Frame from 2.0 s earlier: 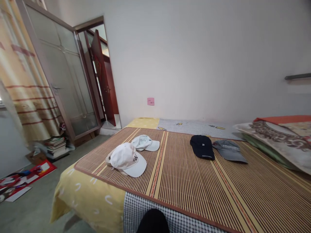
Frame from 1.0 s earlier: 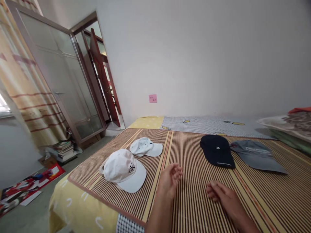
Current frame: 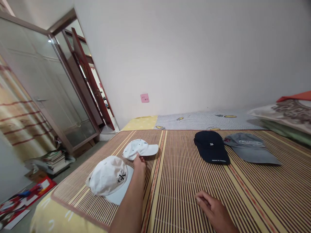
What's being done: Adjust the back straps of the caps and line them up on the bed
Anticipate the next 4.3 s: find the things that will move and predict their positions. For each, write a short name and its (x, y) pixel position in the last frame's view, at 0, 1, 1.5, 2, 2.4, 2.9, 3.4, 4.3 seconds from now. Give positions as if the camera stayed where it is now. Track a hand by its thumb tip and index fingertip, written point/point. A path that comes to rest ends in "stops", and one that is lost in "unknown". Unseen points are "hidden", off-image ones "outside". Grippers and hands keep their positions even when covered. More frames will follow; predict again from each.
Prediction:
white cap with blue polo logo: (139, 149) (197, 195) (207, 204) (210, 216) (204, 209) (203, 210) (202, 211) (202, 201)
left hand: (137, 151)/(139, 152) (173, 177)/(175, 176) (187, 189)/(186, 194) (184, 194)/(195, 200) (196, 200)/(191, 215) (197, 207)/(190, 218) (202, 224)/(196, 215) (185, 193)/(185, 187)
right hand: (196, 197)/(195, 202) (214, 188)/(208, 181) (220, 194)/(220, 196) (230, 193)/(214, 189) (218, 209)/(222, 223) (213, 213)/(220, 226) outside/(207, 222) (214, 196)/(209, 193)

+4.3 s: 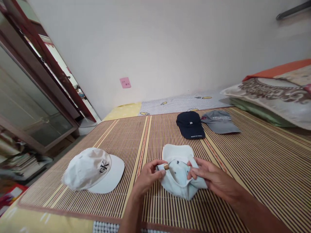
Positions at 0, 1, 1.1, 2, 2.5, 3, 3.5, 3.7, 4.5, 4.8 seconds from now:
white cap with blue polo logo: (181, 173) (186, 177) (185, 178) stops
left hand: (166, 170)/(167, 165) (168, 169)/(170, 171) (169, 169)/(171, 173) (172, 172)/(173, 176) (173, 173)/(175, 181) (174, 172)/(174, 181) (174, 174)/(175, 176) (172, 174)/(175, 181) (175, 173)/(171, 180) (175, 173)/(171, 180)
right hand: (190, 167)/(187, 165) (191, 158)/(189, 162) (189, 160)/(187, 164) (182, 173)/(185, 181) (183, 178)/(189, 184) (184, 177)/(190, 183) (180, 174)/(185, 181) (180, 175)/(184, 182) (180, 174)/(184, 180) (184, 171)/(183, 177)

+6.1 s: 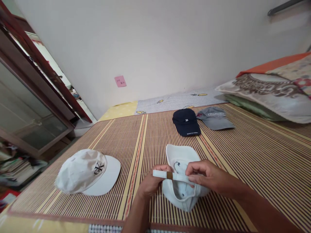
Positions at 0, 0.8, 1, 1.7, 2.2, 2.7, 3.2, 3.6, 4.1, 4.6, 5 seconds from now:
left hand: (172, 175)/(167, 179) (166, 164)/(173, 176) (150, 157)/(174, 162) (177, 184)/(172, 173) (178, 185)/(175, 175) (179, 185)/(177, 175) (181, 183)/(180, 176) (183, 183)/(181, 176) (181, 181)/(179, 182) (175, 181)/(172, 187) (175, 186)/(174, 185)
right hand: (186, 178)/(190, 183) (185, 177)/(184, 181) (185, 174)/(184, 178) (187, 174)/(184, 175) (184, 178)/(183, 179) (183, 177)/(184, 181) (185, 175)/(186, 179) (187, 176)/(187, 178) (190, 172)/(188, 176) (196, 188)/(191, 189) (195, 184)/(191, 187)

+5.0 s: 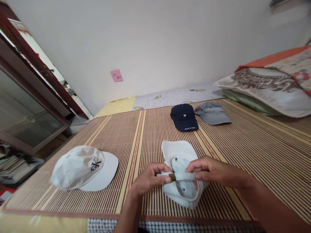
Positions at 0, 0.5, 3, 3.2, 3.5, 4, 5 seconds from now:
white cap with blue polo logo: (182, 174) (182, 173) (191, 184) (178, 184) (178, 182) (182, 184) (182, 184)
left hand: (172, 180)/(171, 179) (171, 176)/(169, 179) (159, 164)/(182, 169) (153, 155)/(172, 160) (148, 153)/(171, 155) (145, 155)/(179, 155) (146, 154)/(171, 153)

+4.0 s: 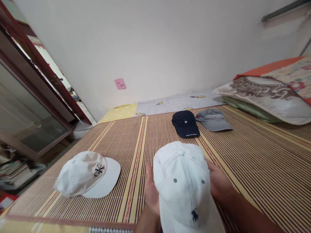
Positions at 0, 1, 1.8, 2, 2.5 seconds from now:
white cap with blue polo logo: (185, 192) (184, 192) (183, 185) (177, 182) (181, 180)
left hand: (148, 161)/(181, 162) (149, 160)/(173, 159) (160, 161)/(170, 161) (157, 160)/(165, 159) (152, 156)/(164, 152)
right hand: (194, 157)/(190, 158) (198, 150)/(184, 155) (196, 147)/(181, 147) (188, 153)/(178, 152) (191, 150)/(182, 148)

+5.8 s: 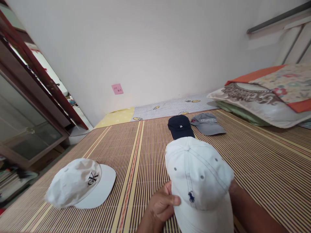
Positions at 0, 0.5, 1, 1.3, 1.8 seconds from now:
white cap with blue polo logo: (200, 185) (202, 185) (173, 173) (160, 159) (160, 155)
left hand: (182, 205)/(190, 184) (185, 200)/(194, 184) (161, 183)/(167, 169) (152, 167)/(155, 156) (152, 165)/(153, 156)

